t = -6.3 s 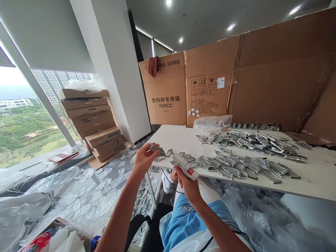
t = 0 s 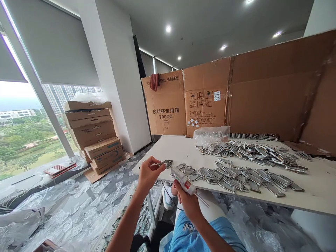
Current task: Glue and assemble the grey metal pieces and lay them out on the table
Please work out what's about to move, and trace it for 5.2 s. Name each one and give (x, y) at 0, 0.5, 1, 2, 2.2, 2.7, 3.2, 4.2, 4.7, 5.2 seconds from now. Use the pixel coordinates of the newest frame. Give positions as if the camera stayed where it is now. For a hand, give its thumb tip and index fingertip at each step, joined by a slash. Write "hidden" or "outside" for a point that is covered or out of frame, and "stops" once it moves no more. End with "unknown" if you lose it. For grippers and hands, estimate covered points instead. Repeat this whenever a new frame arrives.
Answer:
grey metal piece: (166, 164) (167, 164) (167, 164) (160, 167) (164, 170) (167, 169) (168, 169) (167, 166) (158, 166) (154, 166)
left hand: (166, 165)/(160, 166) (168, 166)/(161, 169) (168, 166)/(163, 168) (164, 162)/(165, 159) (168, 165)/(167, 160) (169, 168)/(168, 161) (170, 168)/(169, 163) (167, 169)/(169, 164) (161, 168)/(159, 163) (164, 170)/(163, 164)

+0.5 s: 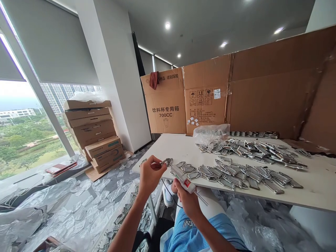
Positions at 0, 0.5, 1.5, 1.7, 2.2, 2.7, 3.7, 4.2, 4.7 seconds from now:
grey metal piece: (167, 162) (167, 162) (160, 165) (164, 168) (167, 167) (167, 167) (167, 164) (158, 164) (154, 165)
left hand: (168, 164)/(161, 167) (168, 164)/(162, 166) (163, 160)/(165, 157) (168, 163)/(167, 158) (169, 166)/(168, 159) (170, 166)/(169, 161) (167, 167)/(168, 162) (161, 166)/(159, 161) (164, 168)/(163, 162)

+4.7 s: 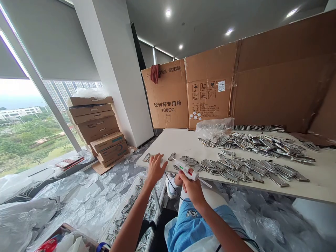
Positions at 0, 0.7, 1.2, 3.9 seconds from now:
grey metal piece: (172, 157) (167, 161) (167, 164) (170, 156)
left hand: (166, 162)/(165, 156) (169, 164)/(168, 166) (167, 167)/(167, 163) (172, 159)/(171, 157)

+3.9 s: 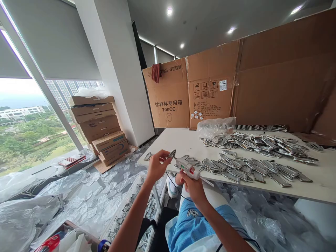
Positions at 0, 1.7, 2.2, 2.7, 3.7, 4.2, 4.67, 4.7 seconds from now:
grey metal piece: (171, 155) (172, 160) (172, 160) (170, 157) (159, 156) (159, 156) hidden hidden
grey metal piece: hidden hidden hidden hidden (173, 168) (173, 161) (172, 156) (172, 156)
left hand: (173, 158)/(172, 156) (174, 159)/(172, 153) (174, 158)/(171, 154) (171, 158)/(170, 154) (179, 168)/(179, 169) (175, 164)/(173, 164) (174, 159)/(172, 159) (174, 159)/(172, 159)

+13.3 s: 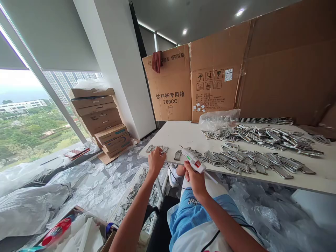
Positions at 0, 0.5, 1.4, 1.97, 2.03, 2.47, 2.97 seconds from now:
left hand: (164, 153)/(163, 152) (178, 159)/(176, 156) (181, 160)/(182, 158) (179, 160)/(181, 156) (179, 160)/(181, 155) (179, 152)/(177, 151) (179, 147)/(177, 149)

